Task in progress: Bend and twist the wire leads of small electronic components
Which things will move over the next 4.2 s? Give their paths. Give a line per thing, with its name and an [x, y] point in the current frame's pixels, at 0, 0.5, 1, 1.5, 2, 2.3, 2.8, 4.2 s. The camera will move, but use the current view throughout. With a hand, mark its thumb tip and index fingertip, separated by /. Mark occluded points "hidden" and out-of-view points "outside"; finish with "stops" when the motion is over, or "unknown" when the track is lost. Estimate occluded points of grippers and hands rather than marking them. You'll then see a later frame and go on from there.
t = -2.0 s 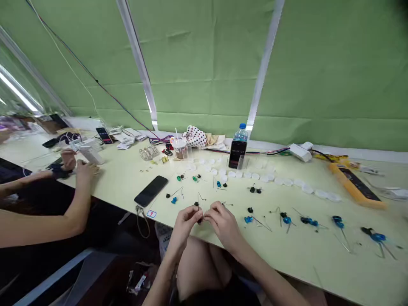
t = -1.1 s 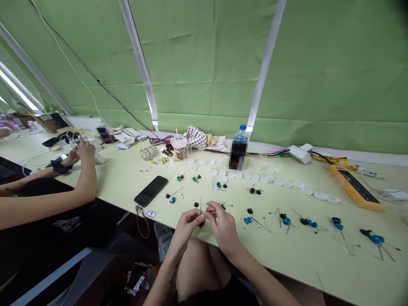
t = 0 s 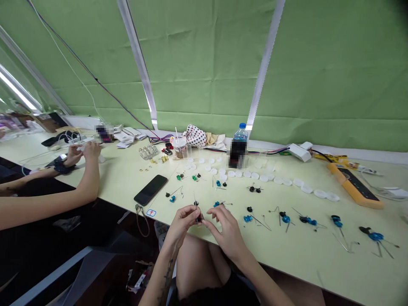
black plastic component with wire lead: [200, 218] [201, 224] [200, 218] [200, 213] [187, 203] [186, 204] [190, 206] [198, 210]
left hand: [200, 211]/[201, 216] [203, 218]/[204, 224] [201, 211]/[203, 213] [198, 207]/[199, 210] [186, 199]/[189, 199] [185, 198]/[191, 198] [190, 199]/[196, 201] unknown
right hand: [209, 221]/[207, 217] [211, 214]/[202, 212] [206, 222]/[197, 218] [208, 212]/[202, 208] [206, 196]/[205, 199] [201, 199]/[201, 201] [200, 188]/[198, 195] unknown

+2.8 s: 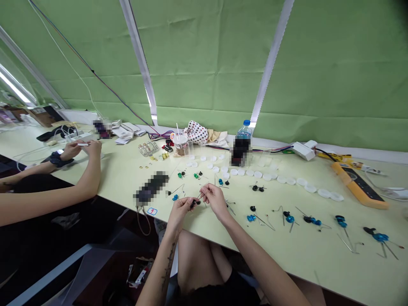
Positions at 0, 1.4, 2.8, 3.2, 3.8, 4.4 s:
black plastic component with wire lead: [193, 205] [200, 209] [200, 209] [200, 209] [203, 205] [205, 204]

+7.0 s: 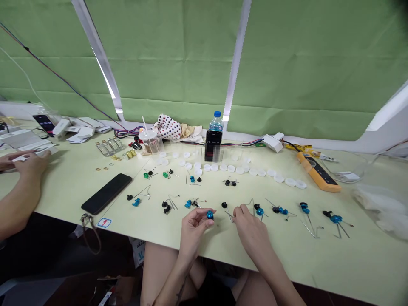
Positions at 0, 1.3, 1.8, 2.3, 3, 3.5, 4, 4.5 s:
blue plastic component: [210, 215] [214, 227] [216, 231] [220, 236] [223, 241] [210, 227] [209, 229] [209, 224]
bent wire lead with red tip: [229, 214] [227, 227] [228, 231] [231, 234] [232, 232] [207, 209] [205, 209] [203, 210]
left hand: [214, 220]/[211, 213] [217, 230]/[220, 226] [218, 234]/[222, 230] [224, 243]/[224, 233] [230, 247]/[231, 245] [209, 226]/[212, 219] [212, 233]/[208, 224] [212, 227]/[209, 222]
right hand: [239, 217]/[238, 221] [242, 229]/[239, 236] [239, 234]/[237, 241] [242, 227]/[241, 241] [245, 225]/[236, 207] [223, 226]/[219, 224] [226, 220]/[224, 227] [225, 225]/[223, 232]

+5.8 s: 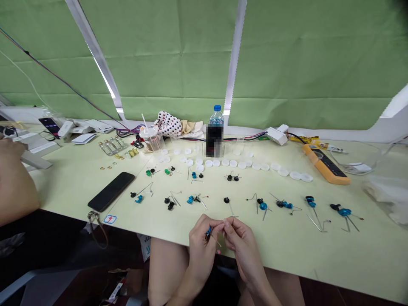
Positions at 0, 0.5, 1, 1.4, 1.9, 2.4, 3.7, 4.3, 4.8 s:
blue plastic component: [209, 232] [205, 223] [205, 215] [207, 215] [206, 218] [211, 223] [210, 222] [213, 218] [218, 221]
bent wire lead with red tip: [217, 242] [198, 213] [196, 210] [198, 208] [198, 210] [205, 212] [203, 209] [208, 205] [218, 204]
bent wire lead with dark tip: [231, 209] [231, 208] [234, 215] [224, 219] [227, 218] [225, 220] [226, 227] stops
left hand: [221, 225]/[225, 229] [216, 216]/[218, 225] [217, 209]/[218, 217] [213, 206]/[214, 205] [216, 212]/[212, 206] [225, 220]/[221, 211] [223, 218]/[221, 213] [218, 219]/[219, 220] [222, 222]/[219, 219]
right hand: [226, 221]/[224, 234] [239, 213]/[237, 217] [245, 222]/[237, 224] [228, 225]/[226, 229] [233, 223]/[228, 221] [237, 221]/[227, 218] [234, 236]/[229, 237] [236, 236]/[231, 238] [236, 239]/[228, 237]

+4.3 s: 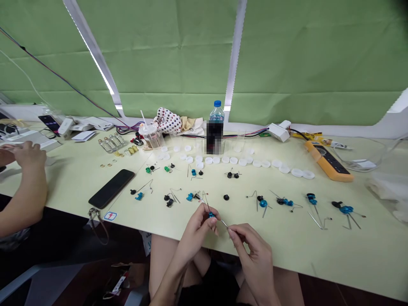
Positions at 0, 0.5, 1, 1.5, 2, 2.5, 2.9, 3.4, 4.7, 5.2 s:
blue plastic component: [211, 216] [217, 219] [216, 219] [215, 220] [215, 222] [212, 223] [209, 222] [213, 224] [211, 225] [206, 222]
bent wire lead with red tip: [207, 202] [216, 202] [221, 207] [224, 213] [222, 218] [220, 222] [219, 218] [218, 214] [217, 216] [213, 214]
bent wire lead with dark tip: [224, 224] [224, 226] [225, 227] [223, 226] [221, 228] [221, 231] [221, 231] [221, 229] [226, 237] [221, 228]
left hand: [217, 217]/[218, 218] [221, 220]/[218, 216] [219, 223]/[218, 218] [218, 223]/[220, 218] [216, 223]/[220, 222] [214, 225]/[220, 230] [215, 223]/[218, 233] [216, 228]/[220, 229] [215, 228]/[219, 232] [213, 224]/[215, 230]
right hand: [234, 233]/[229, 235] [234, 237]/[226, 235] [234, 241]/[226, 232] [237, 244]/[226, 230] [231, 234]/[225, 241] [227, 234]/[223, 237] [226, 237]/[222, 236] [231, 239]/[224, 240] [231, 239]/[225, 246] [234, 242]/[229, 225]

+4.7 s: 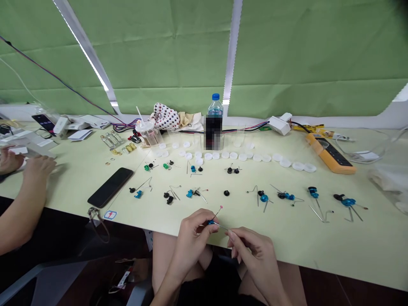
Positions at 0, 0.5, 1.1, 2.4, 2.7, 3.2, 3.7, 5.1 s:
bent wire lead with dark tip: [226, 234] [221, 225] [222, 227] [224, 233] [223, 232] [223, 227] [223, 225] [225, 224]
right hand: [232, 235]/[226, 243] [235, 239]/[230, 222] [238, 241]/[225, 230] [237, 246]/[226, 236] [240, 246]/[225, 235] [242, 242]/[227, 228] [235, 235]/[226, 224] [232, 226]/[228, 227]

